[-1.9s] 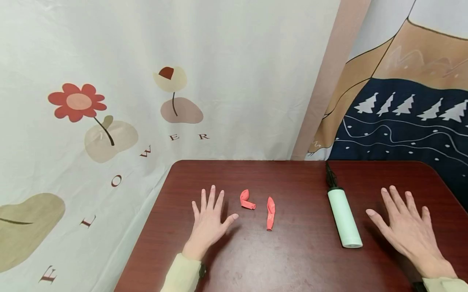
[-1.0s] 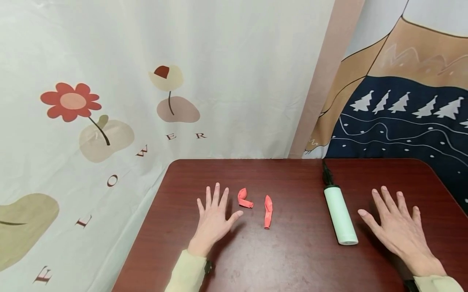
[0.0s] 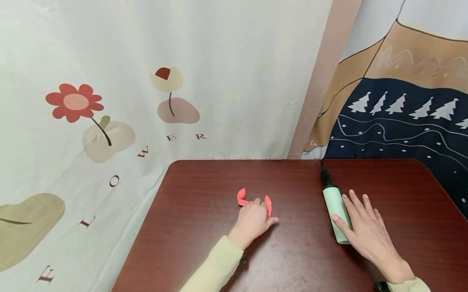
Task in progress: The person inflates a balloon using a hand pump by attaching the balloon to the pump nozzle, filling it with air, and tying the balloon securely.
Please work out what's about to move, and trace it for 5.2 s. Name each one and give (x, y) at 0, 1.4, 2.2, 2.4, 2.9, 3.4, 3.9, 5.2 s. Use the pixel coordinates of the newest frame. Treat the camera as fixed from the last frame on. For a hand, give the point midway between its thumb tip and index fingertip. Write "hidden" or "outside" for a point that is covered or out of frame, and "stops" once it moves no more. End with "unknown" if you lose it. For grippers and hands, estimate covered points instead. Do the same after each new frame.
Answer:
red balloon: (268, 207) (255, 195) (254, 195) (253, 194) (253, 192) (248, 183) (251, 182) (254, 187)
mint green hand pump: (336, 208) (333, 206) (336, 207) (336, 208) (331, 214) (314, 225) (310, 224) (301, 220)
left hand: (264, 220) (250, 193) (249, 191) (248, 190) (247, 187) (243, 179) (250, 180) (261, 188)
right hand: (333, 206) (328, 203) (334, 209) (332, 212) (327, 221) (312, 234) (310, 233) (299, 230)

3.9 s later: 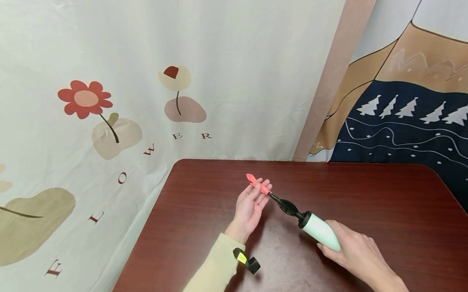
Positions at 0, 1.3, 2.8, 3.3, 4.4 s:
red balloon: (257, 183) (260, 188) (255, 182) (253, 184) (234, 168)
mint green hand pump: (316, 227) (306, 223) (295, 222) (287, 224) (286, 228)
left hand: (255, 181) (267, 190) (263, 186) (260, 189) (242, 175)
right hand: (315, 236) (304, 232) (292, 232) (284, 236) (284, 241)

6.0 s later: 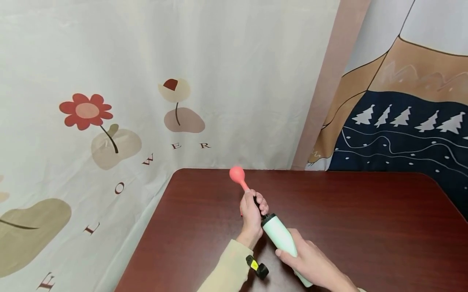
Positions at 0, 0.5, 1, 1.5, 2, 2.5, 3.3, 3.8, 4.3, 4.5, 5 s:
red balloon: (237, 174) (214, 166) (234, 171) (216, 167) (233, 173) (221, 166) (232, 172) (219, 168) (232, 173) (232, 173) (216, 166)
left hand: (246, 193) (224, 180) (242, 190) (227, 182) (243, 190) (234, 183) (245, 194) (231, 186) (243, 195) (244, 195) (228, 183)
right hand: (273, 242) (279, 250) (269, 234) (273, 242) (274, 238) (274, 243) (269, 241) (277, 252) (269, 243) (268, 241) (272, 246)

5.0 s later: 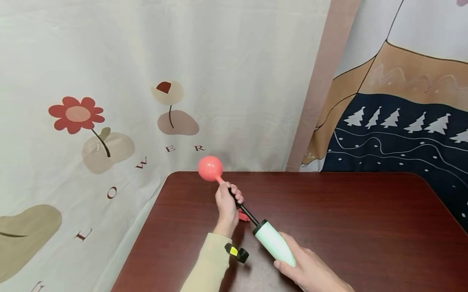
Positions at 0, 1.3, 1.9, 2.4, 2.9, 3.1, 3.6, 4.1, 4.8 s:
red balloon: (211, 169) (209, 168) (222, 171) (210, 166) (220, 168) (225, 168) (211, 167) (209, 166) (217, 170)
mint green hand pump: (268, 235) (272, 242) (267, 229) (275, 240) (273, 235) (271, 229) (274, 239) (276, 243) (269, 234)
left hand: (222, 185) (221, 185) (238, 193) (225, 185) (235, 192) (241, 193) (225, 186) (224, 186) (231, 192)
right hand: (267, 248) (272, 253) (262, 237) (275, 251) (271, 250) (267, 240) (275, 253) (277, 259) (269, 248)

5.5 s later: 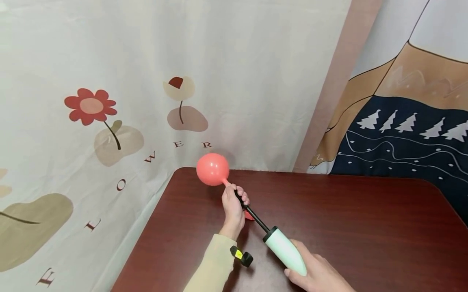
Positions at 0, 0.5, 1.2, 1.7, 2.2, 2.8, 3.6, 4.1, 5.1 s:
red balloon: (213, 170) (231, 167) (221, 166) (233, 169) (216, 166) (221, 165) (207, 167) (226, 161) (214, 166)
mint green hand pump: (278, 243) (273, 229) (281, 244) (276, 233) (274, 237) (276, 233) (272, 232) (273, 223) (277, 238)
left hand: (230, 187) (245, 193) (234, 186) (247, 193) (232, 186) (236, 186) (222, 182) (239, 184) (229, 184)
right hand: (278, 256) (268, 241) (282, 258) (271, 244) (275, 250) (272, 239) (276, 251) (271, 241) (281, 258)

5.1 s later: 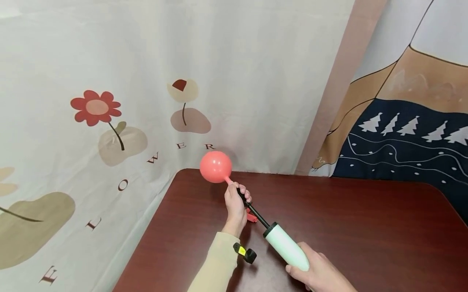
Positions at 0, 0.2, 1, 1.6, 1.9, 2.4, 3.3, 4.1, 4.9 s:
red balloon: (216, 167) (226, 167) (211, 167) (227, 170) (225, 171) (210, 170) (217, 164) (227, 172) (215, 168)
mint green hand pump: (279, 239) (276, 232) (277, 241) (272, 229) (271, 230) (278, 240) (273, 232) (276, 232) (276, 239)
left hand: (231, 185) (239, 188) (224, 184) (243, 193) (238, 190) (224, 187) (231, 185) (243, 195) (231, 189)
right hand: (282, 259) (277, 252) (283, 262) (272, 247) (272, 247) (284, 260) (275, 250) (275, 250) (280, 257)

